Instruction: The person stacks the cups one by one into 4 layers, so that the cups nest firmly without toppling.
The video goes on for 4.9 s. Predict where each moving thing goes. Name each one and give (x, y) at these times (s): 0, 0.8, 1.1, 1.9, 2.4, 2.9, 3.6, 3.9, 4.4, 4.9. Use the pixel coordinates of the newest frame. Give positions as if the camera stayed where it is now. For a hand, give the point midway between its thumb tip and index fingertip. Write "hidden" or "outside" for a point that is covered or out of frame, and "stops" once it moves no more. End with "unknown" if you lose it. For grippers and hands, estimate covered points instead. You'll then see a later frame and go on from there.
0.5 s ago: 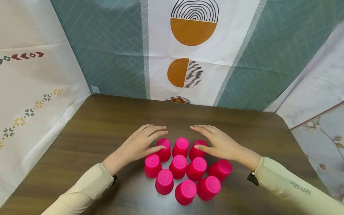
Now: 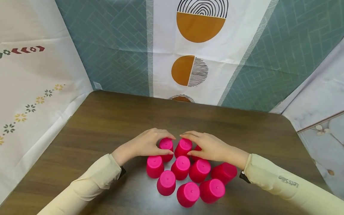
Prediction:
pink plastic cup: (166, 149) (166, 134) (172, 125) stops
pink plastic cup: (183, 148) (184, 148) (184, 149) (184, 148) (184, 148) (189, 134) (192, 120) (188, 125) (186, 127) (187, 129)
left hand: (171, 148) (170, 133) (174, 122) (175, 122) (175, 122) (166, 119) (159, 162) (156, 162) stops
right hand: (183, 147) (184, 148) (183, 148) (183, 148) (184, 148) (191, 132) (195, 116) (190, 121) (186, 123) (189, 121)

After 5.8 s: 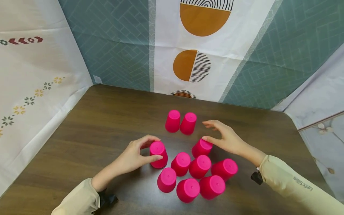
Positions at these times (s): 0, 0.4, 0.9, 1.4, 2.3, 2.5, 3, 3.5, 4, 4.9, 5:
pink plastic cup: (158, 154) (169, 127) (192, 113) (206, 115) (209, 121) (207, 123) (206, 126) stops
pink plastic cup: (202, 148) (203, 147) (207, 147) (217, 149) (238, 148) (243, 149) (249, 153) (253, 156) (253, 156) (243, 152) (240, 149)
left hand: (159, 150) (169, 124) (194, 107) (211, 111) (214, 116) (211, 119) (210, 122) (208, 121) (209, 123) (203, 128) (199, 139)
right hand: (202, 131) (201, 144) (205, 146) (218, 148) (239, 147) (245, 149) (252, 153) (257, 156) (255, 156) (244, 151) (241, 148)

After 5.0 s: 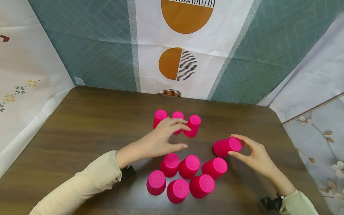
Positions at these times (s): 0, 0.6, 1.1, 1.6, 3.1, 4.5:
pink plastic cup: (227, 147) (219, 134) (211, 129) (207, 129) stops
pink plastic cup: (156, 182) (156, 182) (155, 182) (156, 182) (147, 182) (160, 107)
left hand: (186, 140) (158, 175) (159, 180) (159, 181) (145, 180) (157, 102)
right hand: (229, 146) (221, 131) (211, 126) (208, 125) (213, 124) (187, 169)

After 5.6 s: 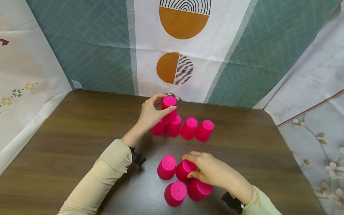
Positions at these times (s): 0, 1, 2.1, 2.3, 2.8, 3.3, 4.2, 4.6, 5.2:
pink plastic cup: (185, 170) (185, 170) (187, 169) (188, 164) (196, 150) (199, 126) (188, 111) stops
left hand: (169, 101) (170, 104) (165, 110) (163, 120) (171, 158) (173, 164) (173, 170) stops
right hand: (185, 168) (184, 169) (185, 167) (188, 162) (197, 145) (201, 119) (187, 105) (186, 105) (184, 106)

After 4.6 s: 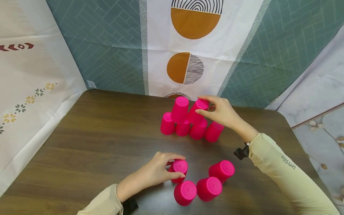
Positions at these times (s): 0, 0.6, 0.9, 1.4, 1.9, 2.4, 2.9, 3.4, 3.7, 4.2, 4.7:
pink plastic cup: (178, 170) (179, 170) (178, 170) (179, 170) (185, 161) (205, 151) (219, 129) (224, 121) (223, 117) (222, 117) (220, 114)
left hand: (183, 168) (183, 168) (183, 168) (182, 169) (188, 158) (209, 147) (226, 128) (232, 117) (230, 113) (228, 111) (226, 109)
right hand: (196, 105) (194, 105) (195, 104) (209, 109) (220, 133) (221, 156) (217, 167) (218, 173) stops

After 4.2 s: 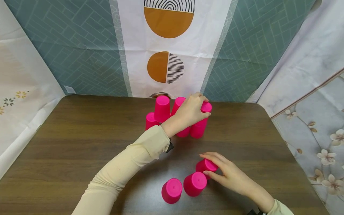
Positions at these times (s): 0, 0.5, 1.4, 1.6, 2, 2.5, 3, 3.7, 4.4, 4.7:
pink plastic cup: (206, 167) (206, 167) (207, 166) (207, 166) (206, 164) (208, 155) (210, 122) (197, 91) (192, 90) (191, 91)
left hand: (208, 107) (205, 105) (203, 104) (200, 110) (172, 157) (172, 190) (176, 194) (176, 198) (176, 198) unknown
right hand: (201, 166) (200, 167) (202, 165) (204, 164) (203, 165) (206, 154) (210, 121) (197, 88) (191, 87) (191, 88)

